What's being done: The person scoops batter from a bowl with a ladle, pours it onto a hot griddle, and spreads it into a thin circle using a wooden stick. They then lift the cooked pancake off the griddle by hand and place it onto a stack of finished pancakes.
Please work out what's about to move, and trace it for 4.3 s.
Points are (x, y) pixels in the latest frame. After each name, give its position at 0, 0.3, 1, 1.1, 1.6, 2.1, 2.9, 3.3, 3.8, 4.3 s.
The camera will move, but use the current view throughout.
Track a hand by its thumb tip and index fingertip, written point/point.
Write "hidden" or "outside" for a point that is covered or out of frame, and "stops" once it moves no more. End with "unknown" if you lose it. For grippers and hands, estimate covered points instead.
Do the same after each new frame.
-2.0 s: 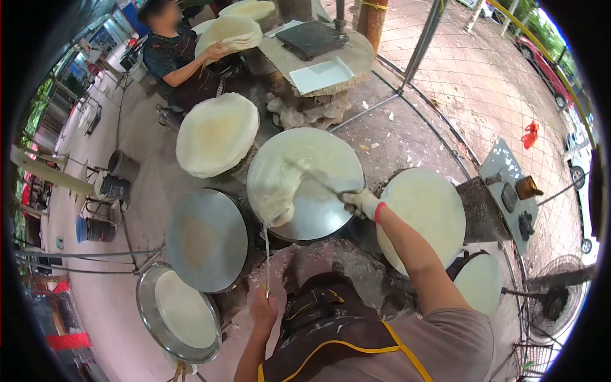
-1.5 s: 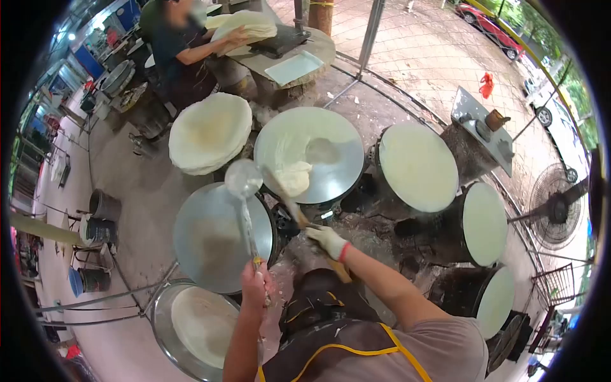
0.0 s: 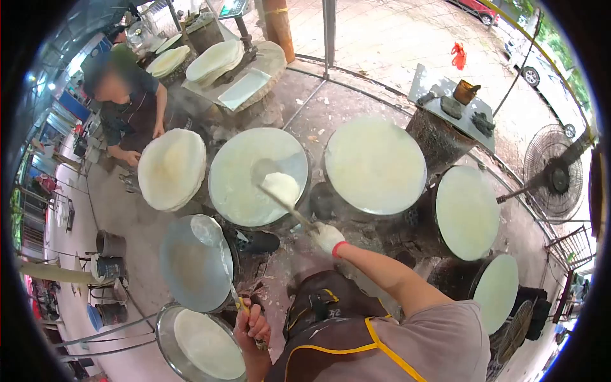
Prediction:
long-handled metal ladle: (229, 279) (237, 265) (227, 268) (229, 267) (253, 261) (245, 236) (227, 252) (183, 252) (173, 262) (164, 273)
flat wooden spreading stick: (301, 219) (296, 233) (300, 197) (287, 194) (293, 169) (299, 196) (283, 217) (242, 238) (207, 259) (201, 266)
left hand: (239, 311)/(245, 303) (250, 300)/(255, 292) (231, 296)/(239, 293) (233, 295)/(240, 292) (262, 284)/(263, 285) (260, 253)/(258, 257) (231, 278)/(237, 276) (208, 278)/(206, 278) (182, 284)/(178, 279) (175, 299)/(163, 286)
right hand: (309, 228)/(312, 226) (316, 245)/(315, 237) (297, 204)/(298, 198) (293, 199)/(293, 193) (297, 181)/(297, 177) (312, 202)/(309, 202) (297, 228)/(293, 222) (248, 247)/(248, 239) (214, 267)/(219, 261) (201, 270)/(204, 266)

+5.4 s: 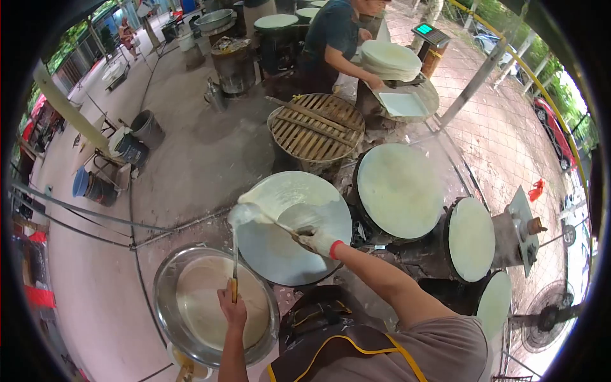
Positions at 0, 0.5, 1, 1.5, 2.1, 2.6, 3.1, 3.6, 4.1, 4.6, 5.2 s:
long-handled metal ladle: (235, 260) (220, 309) (253, 353) (270, 358) (248, 360) outside outside (256, 377) (308, 352) (302, 343) (282, 337)
flat wooden spreading stick: (291, 231) (323, 214) (300, 196) (321, 208) (337, 260) (290, 315) (301, 306) (346, 283) (360, 288) (343, 241) (353, 283)
left hand: (236, 297)/(229, 280) (239, 319)/(240, 316) (260, 354)/(263, 357) (274, 358)/(277, 361) (255, 366)/(258, 364) outside outside outside (321, 370)/(319, 362) (314, 363)/(312, 356) (291, 359)/(291, 350)
right hand: (304, 237)/(300, 234) (318, 215)/(313, 216) (317, 206)/(312, 208) (326, 215)/(324, 216) (354, 273)/(348, 272) (283, 323)/(287, 319) (301, 315)/(304, 310) (346, 295)/(346, 290) (373, 290)/(370, 283) (356, 247)/(353, 237) (367, 291)/(364, 282)

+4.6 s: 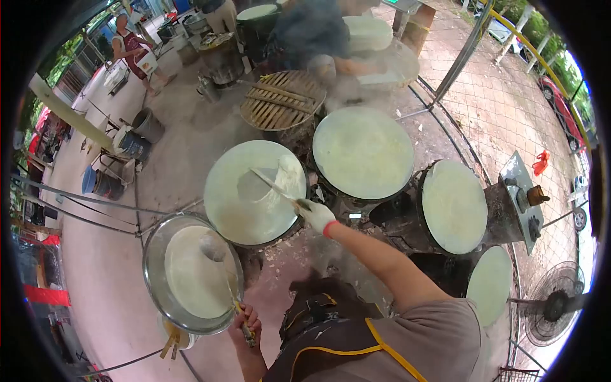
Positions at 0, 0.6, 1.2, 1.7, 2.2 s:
long-handled metal ladle: (230, 289) (217, 283) (233, 273) (255, 287) (239, 252)
flat wooden spreading stick: (288, 198) (301, 241) (277, 190) (281, 197) (306, 214)
left hand: (240, 313)/(241, 306) (224, 307)/(226, 299) (238, 295)/(243, 291) (264, 302)/(268, 301) (257, 269)/(256, 272)
right hand: (300, 203)/(302, 195) (315, 251)/(315, 242) (289, 198)/(290, 195) (287, 201)/(284, 199) (312, 224)/(311, 222)

